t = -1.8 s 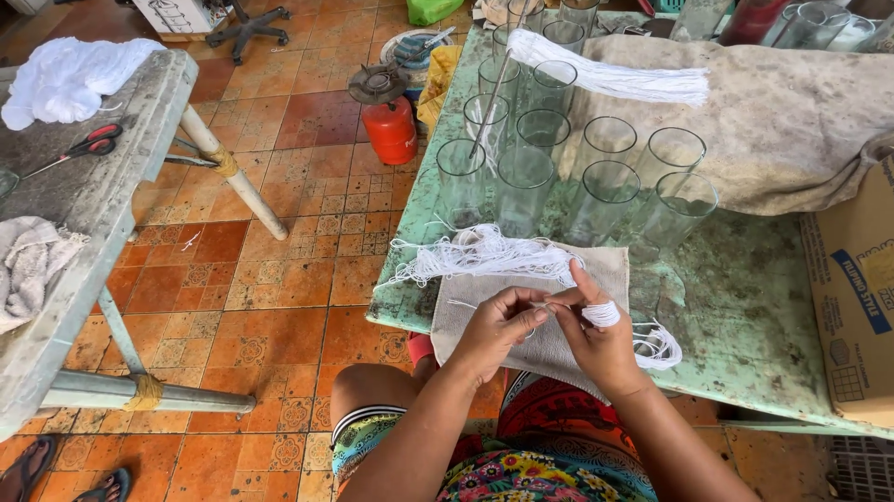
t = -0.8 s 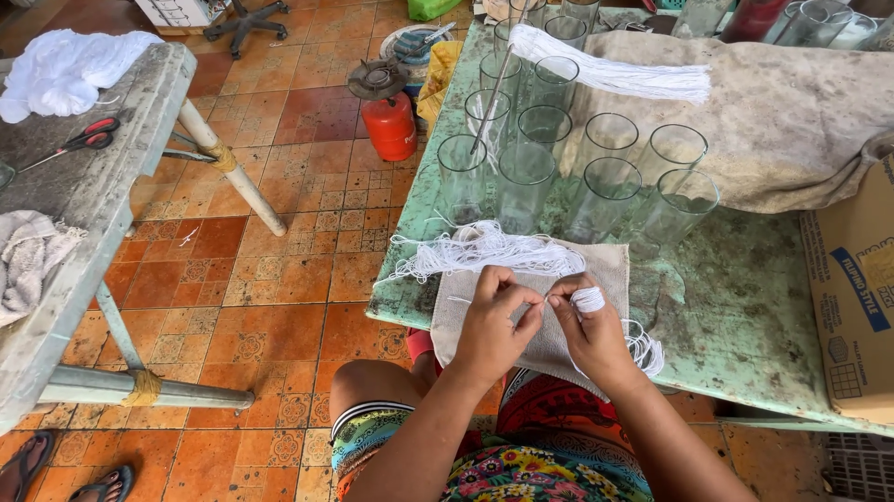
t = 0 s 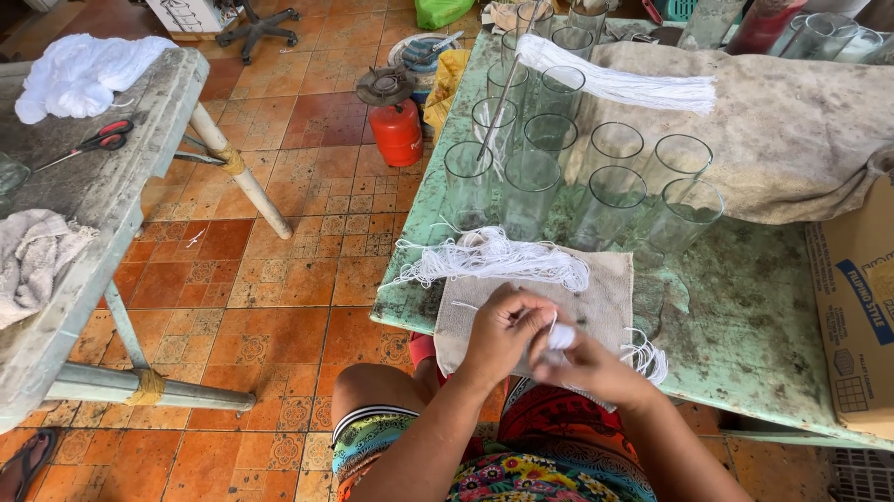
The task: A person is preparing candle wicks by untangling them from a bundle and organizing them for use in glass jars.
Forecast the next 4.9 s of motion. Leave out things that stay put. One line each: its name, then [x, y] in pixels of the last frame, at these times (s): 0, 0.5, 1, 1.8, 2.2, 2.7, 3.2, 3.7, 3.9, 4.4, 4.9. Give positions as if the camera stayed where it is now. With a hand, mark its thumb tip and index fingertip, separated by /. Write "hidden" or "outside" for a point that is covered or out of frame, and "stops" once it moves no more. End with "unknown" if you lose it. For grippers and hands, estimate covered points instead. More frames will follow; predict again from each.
small bunch of looped white wicks: [573, 349] [778, 296] [609, 310] [622, 312] [599, 319] [654, 346] [669, 345] [682, 349] [681, 348] [720, 336] [629, 318]
single white wick strand: hidden hidden hidden [225, 319] [540, 291] [563, 304] [579, 297] [577, 303] [574, 308] [597, 289] [562, 296]
left hand: [555, 311]/[557, 306] [487, 285]/[487, 285] [479, 265]/[482, 264] [340, 241]/[346, 235] [523, 286]/[521, 284] [480, 296]/[481, 294] [477, 294]/[474, 298] [461, 300]/[460, 302] [461, 307]/[459, 307] [453, 302]/[451, 297] [566, 302]/[569, 275]
right hand: [543, 358]/[547, 358] [766, 248]/[767, 245] [496, 309]/[515, 255] [530, 285]/[530, 264] [563, 302]/[560, 303] [662, 307]/[661, 307] [713, 296]/[701, 278] [719, 302]/[708, 283] [713, 302]/[702, 284] [750, 286]/[768, 258] [568, 302]/[591, 255]

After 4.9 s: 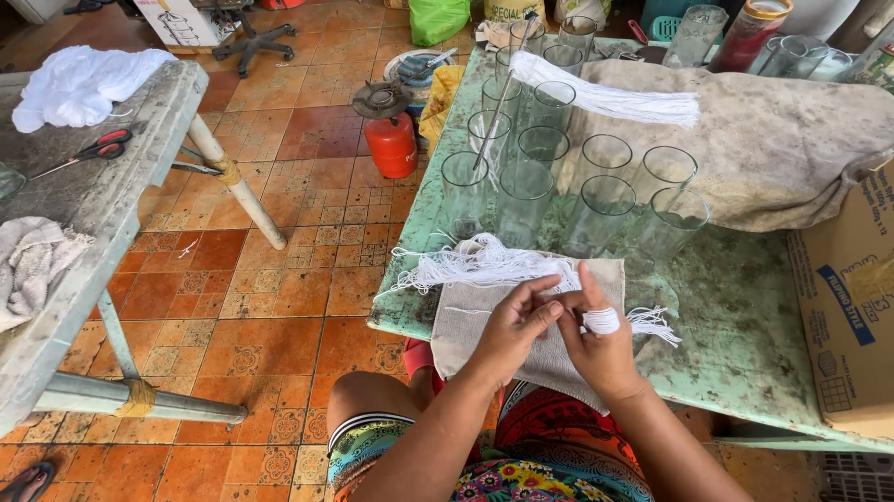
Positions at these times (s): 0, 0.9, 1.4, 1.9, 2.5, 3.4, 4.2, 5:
small bunch of looped white wicks: [617, 321] [585, 333] [598, 328] [573, 335] [606, 323] [611, 323] [591, 317] [596, 322]
single white wick strand: hidden hidden hidden hidden hidden [399, 255] [275, 375] [575, 303]
left hand: [557, 306]/[559, 280] [529, 303]/[527, 306] [536, 313]/[536, 314] [543, 309]/[544, 307] [553, 345]/[553, 343] [373, 254]/[376, 252] [423, 241]/[425, 240] [552, 298]/[554, 293]
right hand: [559, 306]/[580, 260] [542, 315]/[541, 316] [541, 315]/[544, 313] [564, 320]/[562, 327] [697, 269]/[663, 240] [483, 317]/[501, 280] [513, 289]/[506, 256] [584, 286]/[578, 283]

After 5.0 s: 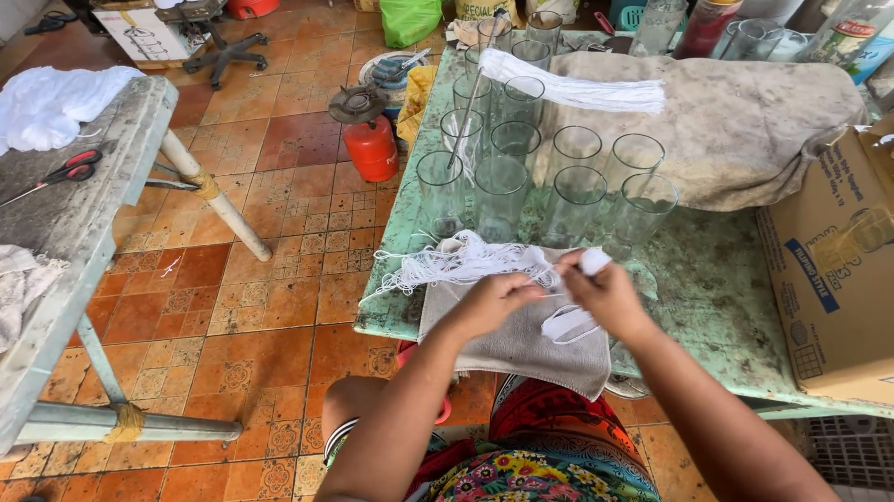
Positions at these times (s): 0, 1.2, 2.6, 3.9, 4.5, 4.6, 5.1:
small bunch of looped white wicks: [576, 310] [642, 349] [554, 340] [579, 300] [545, 342] [544, 346] [548, 313]
single white wick strand: [553, 293] [550, 313] [539, 323] [537, 302] hidden hidden hidden
left hand: [530, 289]/[532, 284] [455, 317]/[451, 317] [542, 322]/[540, 320] [523, 308]/[521, 307] [536, 317]/[545, 312] [537, 327]/[540, 324] [532, 315]/[542, 305]
right hand: [562, 275]/[555, 273] [659, 303]/[660, 314] [540, 315]/[536, 325] [552, 292]/[549, 303] [522, 369]/[513, 343] [521, 374]/[516, 370] [548, 295]/[546, 299]

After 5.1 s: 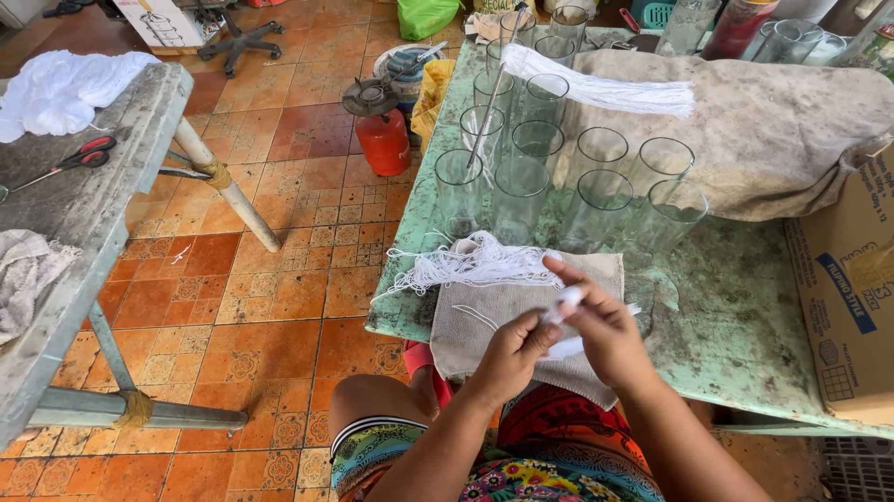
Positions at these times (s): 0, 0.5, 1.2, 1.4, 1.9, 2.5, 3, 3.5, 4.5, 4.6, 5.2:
thin metal rod: [490, 105] [498, 89] [626, 26] [689, 54] [652, 263] [521, 255] [481, 253] [490, 266] [622, 319] [661, 342] [667, 368]
thick bundle of straight white wicks: [598, 89] [598, 89] [648, 5] [623, 63] [564, 251] [495, 300] [475, 300] [484, 305] [537, 337] [554, 355] [607, 391]
small bunch of looped white wicks: [567, 323] [566, 336] [622, 302] [656, 259] [701, 417] [681, 325] [666, 321] [661, 317] hidden hidden hidden
left hand: [551, 325]/[561, 314] [483, 148]/[478, 151] [562, 148]/[568, 174] [623, 211]/[630, 232] [537, 244]/[532, 136] [452, 268]/[451, 242] [434, 269]/[417, 252] [458, 275]/[444, 267] [546, 293]/[547, 223] [576, 308]/[581, 232] [508, 354]/[513, 310]
right hand: [569, 305]/[566, 308] [643, 285]/[630, 293] [661, 217]/[662, 226] [647, 174]/[639, 177] [720, 367]/[706, 373] [688, 269]/[673, 247] [671, 276]/[673, 228] [677, 283]/[673, 234] [601, 327]/[614, 195] [579, 342]/[587, 202] [577, 373]/[588, 375]

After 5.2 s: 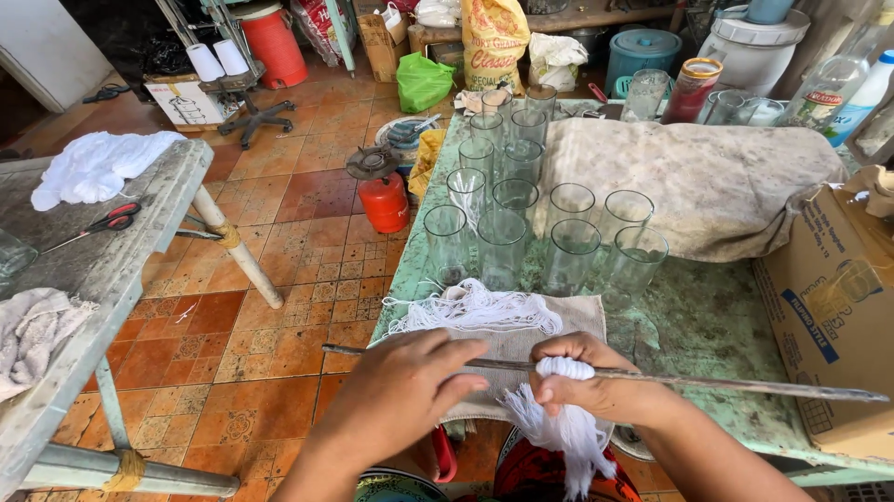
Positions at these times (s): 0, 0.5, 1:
thin metal rod: [587, 372] [542, 240] [514, 158]
thick bundle of straight white wicks: [566, 411] [530, 362] [606, 223]
left hand: [479, 382]/[483, 343] [417, 366]/[440, 327] [441, 238]/[472, 202]
right hand: [536, 394]/[552, 400] [547, 428]/[510, 396] [700, 276]/[691, 265]

